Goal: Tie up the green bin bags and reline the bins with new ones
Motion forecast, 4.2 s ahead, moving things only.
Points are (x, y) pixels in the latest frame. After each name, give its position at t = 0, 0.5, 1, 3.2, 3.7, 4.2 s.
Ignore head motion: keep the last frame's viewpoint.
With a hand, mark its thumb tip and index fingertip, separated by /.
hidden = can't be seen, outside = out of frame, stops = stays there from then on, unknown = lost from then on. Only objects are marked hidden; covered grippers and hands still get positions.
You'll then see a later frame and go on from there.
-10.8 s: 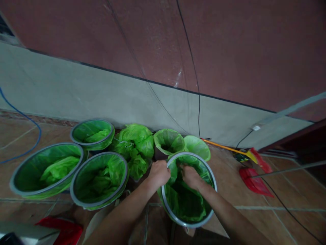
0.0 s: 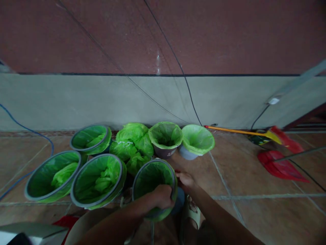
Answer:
dark blue bin: (159, 191) (155, 190) (152, 189) (169, 179) stops
grey bin rim ring: (155, 186) (153, 187) (152, 187) (170, 176) (163, 167) (156, 116)
green bin bag: (154, 184) (152, 184) (150, 184) (169, 177) (166, 175) (166, 177)

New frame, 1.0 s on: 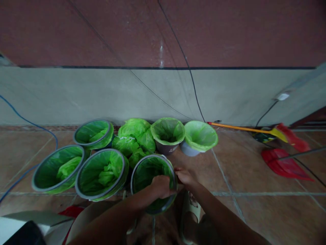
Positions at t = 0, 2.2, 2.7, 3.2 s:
dark blue bin: (154, 184) (171, 175) stops
grey bin rim ring: (154, 182) (172, 172) (165, 162) (159, 111)
green bin bag: (152, 178) (171, 173) (169, 170) (168, 173)
left hand: (178, 191)/(170, 183) (155, 173)/(150, 167) (148, 158)/(143, 157) (137, 132)/(135, 137)
right hand: (174, 175)/(172, 175) (190, 168)/(193, 166) (187, 150)/(189, 154) (188, 171)/(188, 169)

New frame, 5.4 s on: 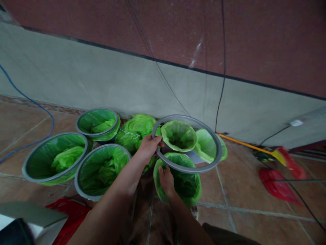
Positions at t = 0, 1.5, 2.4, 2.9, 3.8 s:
grey bin rim ring: (187, 144) (181, 137) stops
left hand: (163, 136)/(161, 141) (163, 165)/(164, 160) (168, 163)/(170, 162) unknown

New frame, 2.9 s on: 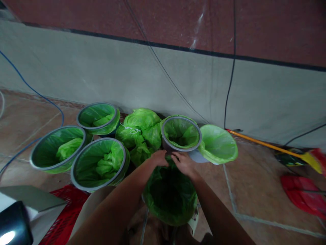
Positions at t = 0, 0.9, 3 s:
dark blue bin: (170, 192) (165, 186) (165, 181)
green bin bag: (170, 191) (164, 185) (165, 179)
right hand: (173, 157)/(172, 155) (184, 168)/(183, 167) (184, 171)/(184, 170)

